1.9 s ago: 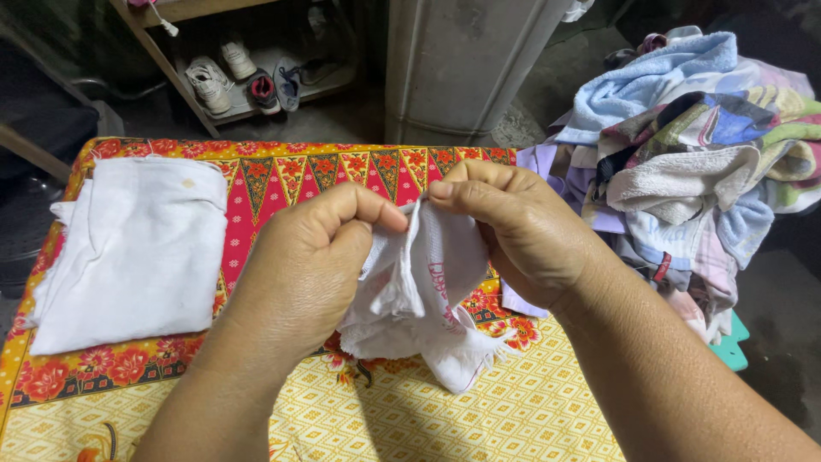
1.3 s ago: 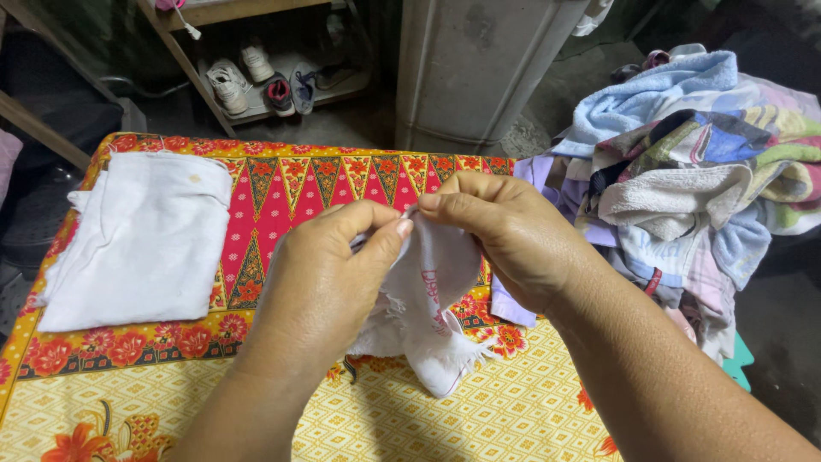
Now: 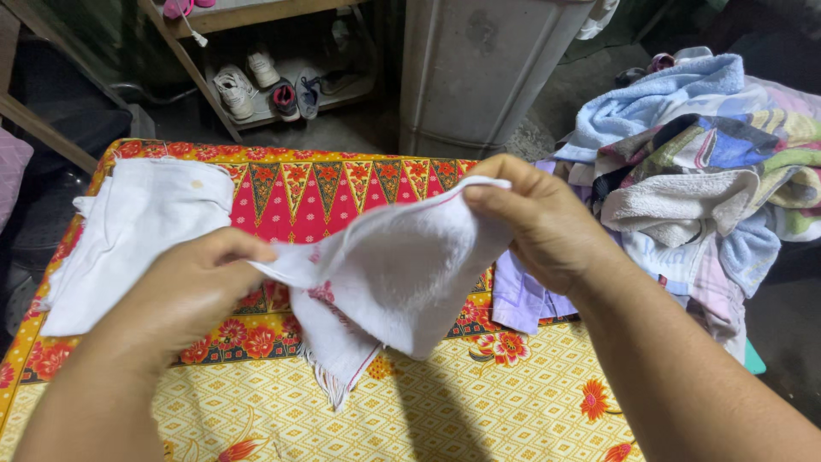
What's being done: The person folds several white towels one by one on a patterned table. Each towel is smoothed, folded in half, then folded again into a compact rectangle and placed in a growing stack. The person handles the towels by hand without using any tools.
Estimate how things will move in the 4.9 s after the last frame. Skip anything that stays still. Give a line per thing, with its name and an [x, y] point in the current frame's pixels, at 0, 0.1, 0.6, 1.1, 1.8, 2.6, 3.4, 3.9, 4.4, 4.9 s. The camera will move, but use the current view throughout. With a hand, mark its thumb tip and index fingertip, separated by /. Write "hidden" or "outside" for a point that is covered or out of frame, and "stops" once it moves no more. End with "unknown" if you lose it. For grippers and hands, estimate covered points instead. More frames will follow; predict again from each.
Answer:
white fringed towel with red Good Morning print: [385, 276] [391, 289] [382, 269] [333, 270] [360, 308] [367, 304] [352, 301] [372, 279] [361, 288] [361, 263]
left hand: [261, 270]/[275, 258] [325, 269]/[323, 234] [360, 174]/[366, 189] [184, 187]/[205, 190] [262, 264]/[282, 274] [306, 329]/[298, 326] [261, 304]/[280, 302] [241, 250]/[260, 238] [245, 256]/[241, 227] [239, 259]/[232, 246]
right hand: [472, 193]/[467, 193] [433, 223]/[427, 222] [411, 263]/[394, 246] [443, 265]/[435, 262] [478, 220]/[456, 236] [445, 302]/[439, 300] [453, 292]/[448, 293] [479, 210]/[465, 217] [475, 249]/[456, 217] [485, 229]/[482, 214]

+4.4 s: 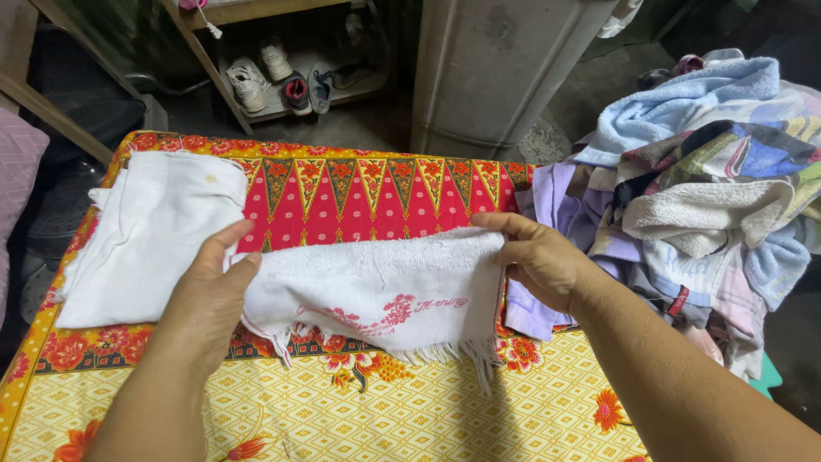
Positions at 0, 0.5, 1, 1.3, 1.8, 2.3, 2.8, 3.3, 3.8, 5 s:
white fringed towel with red Good Morning print: [375, 293] [375, 266] [371, 292] [376, 314] [381, 300] [380, 298] [366, 296] [364, 292] [340, 290] [335, 303]
left hand: [259, 257]/[256, 227] [253, 260]/[247, 246] [219, 236]/[240, 232] [260, 263]/[250, 261] [291, 286]/[284, 304] [280, 301]/[262, 305] [425, 308]/[407, 255] [442, 337]/[435, 290] [365, 243]/[403, 251] [329, 302]/[308, 259]
right hand: [492, 256]/[473, 222] [501, 236]/[499, 220] [507, 226]/[499, 226] [487, 262]/[482, 262] [472, 272]/[486, 283] [473, 278]/[491, 280] [459, 288]/[459, 267] [458, 286]/[453, 259] [404, 280]/[399, 255] [351, 320]/[347, 274]

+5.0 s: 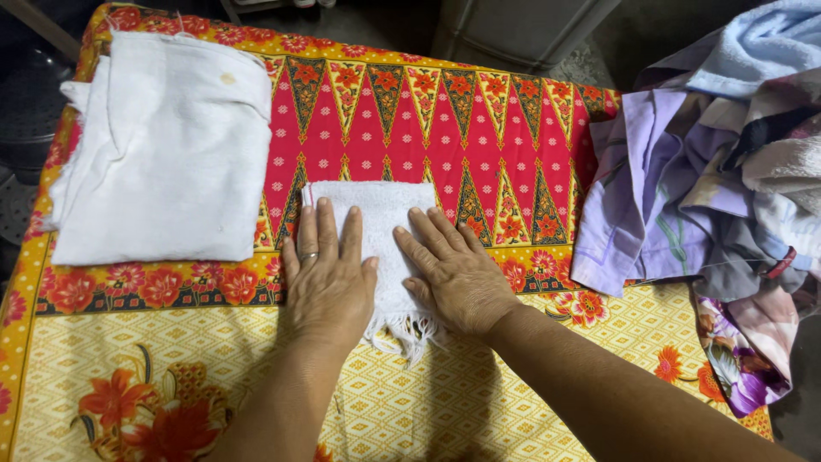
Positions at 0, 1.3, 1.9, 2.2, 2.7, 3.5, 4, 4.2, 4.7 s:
white fringed towel with red Good Morning print: [372, 257] [295, 210] [201, 175] [213, 169] [181, 178] stops
white towel with dark stripe and colorful print: [782, 141] [782, 141] [782, 141] [782, 141] [782, 141] [782, 141] [809, 124] outside outside
left hand: [376, 259]/[352, 207] [278, 183]/[288, 155] [107, 141]/[51, 96] [227, 169]/[183, 129] [362, 160]/[373, 152] outside outside outside outside
right hand: [404, 281]/[398, 226] [400, 226]/[420, 186] [398, 217]/[408, 191] [418, 207]/[429, 182] [515, 170]/[504, 154] outside outside outside outside

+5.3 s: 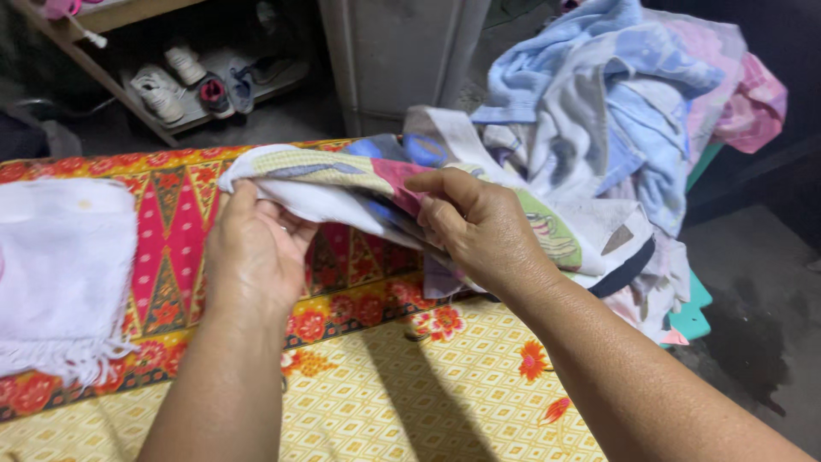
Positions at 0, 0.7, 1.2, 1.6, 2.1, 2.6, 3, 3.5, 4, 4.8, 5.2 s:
white towel with dark stripe and colorful print: [430, 205] [306, 259] [306, 290] [305, 279] [269, 293] [240, 309] [265, 324] [295, 308] [291, 309] [294, 300] [300, 338]
left hand: [240, 172]/[270, 155] [136, 239]/[153, 221] [162, 239]/[216, 247] [183, 245]/[204, 243] [77, 229]/[119, 217] outside/[26, 259] [224, 289]/[164, 202] [211, 276]/[209, 259] [191, 277]/[194, 265] [165, 280]/[169, 278] [234, 306]/[248, 296]
right hand: [430, 206]/[412, 190] [231, 264]/[224, 253] [223, 231]/[235, 248] [263, 203]/[254, 211] [218, 255]/[234, 254] [338, 261]/[332, 230] [267, 262]/[256, 253] [344, 237]/[339, 224] [299, 203]/[299, 204] [293, 240]/[299, 228] [250, 311]/[242, 265]

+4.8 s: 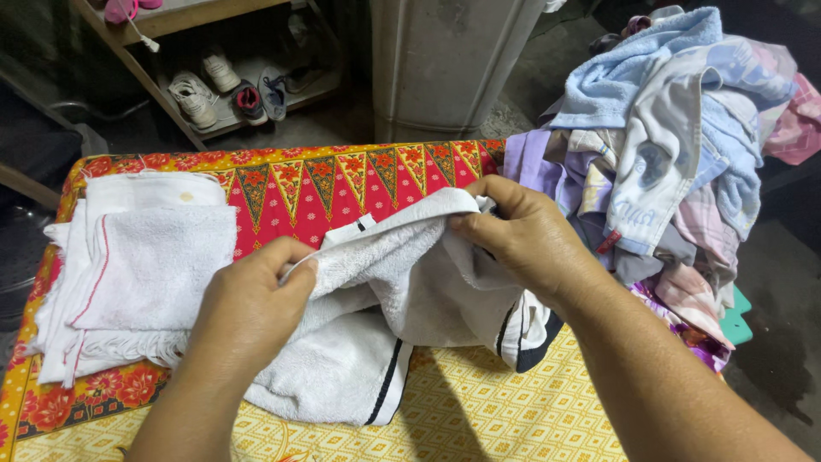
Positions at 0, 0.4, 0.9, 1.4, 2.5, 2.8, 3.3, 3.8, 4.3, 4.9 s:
white towel with dark stripe and colorful print: [391, 295] [420, 329] [461, 311] [468, 319] [429, 299] [422, 298] [438, 334] [447, 315] [464, 317] [463, 318]
left hand: [316, 265]/[311, 265] [417, 287]/[417, 280] [429, 260]/[422, 258] [448, 283]/[424, 273] [322, 299]/[302, 300] [273, 336]/[255, 327] [235, 261]/[245, 239] [331, 236]/[322, 200] [403, 229]/[408, 208] [422, 254]/[419, 221]
right hand: [453, 226]/[451, 216] [430, 292]/[409, 249] [488, 227]/[476, 216] [490, 238]/[482, 238] [483, 210]/[476, 213] [489, 205]/[481, 207] [473, 339]/[441, 349] [462, 228]/[443, 226] [432, 229]/[430, 226] [430, 238]/[433, 236]

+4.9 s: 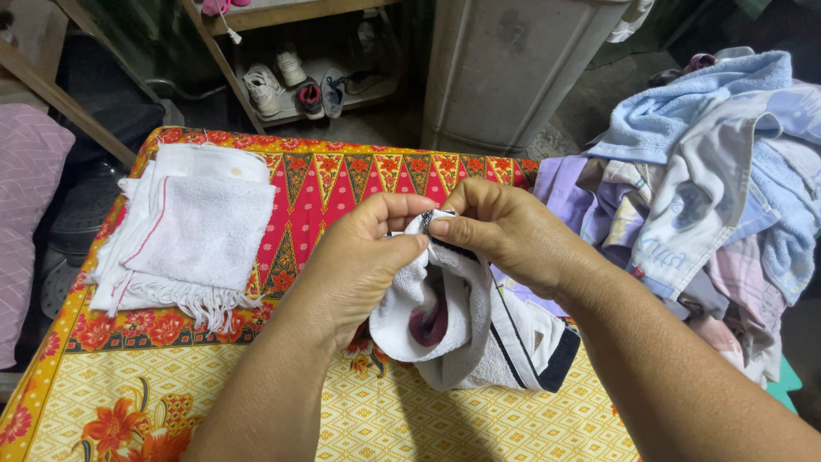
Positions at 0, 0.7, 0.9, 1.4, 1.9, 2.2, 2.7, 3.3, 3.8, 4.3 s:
white towel with dark stripe and colorful print: [455, 308] [439, 281] [428, 286] [421, 284] [412, 301] [407, 306] [412, 312] [393, 312] [382, 311] [368, 290]
left hand: [427, 239]/[431, 210] [286, 304]/[286, 295] [263, 308]/[281, 305] [267, 305]/[268, 293] [351, 240]/[332, 210] [420, 250]/[394, 226] [395, 238]/[381, 216] [379, 233]/[375, 237] [339, 226]/[337, 234] [279, 213]/[278, 220]
right hand: [437, 226]/[441, 226] [501, 158]/[501, 170] [498, 169]/[495, 174] [499, 168]/[496, 169] [432, 205]/[436, 208] [423, 221]/[417, 222] [419, 235]/[426, 243] [427, 268]/[414, 284] [422, 294]/[430, 314] [442, 267]/[456, 282]

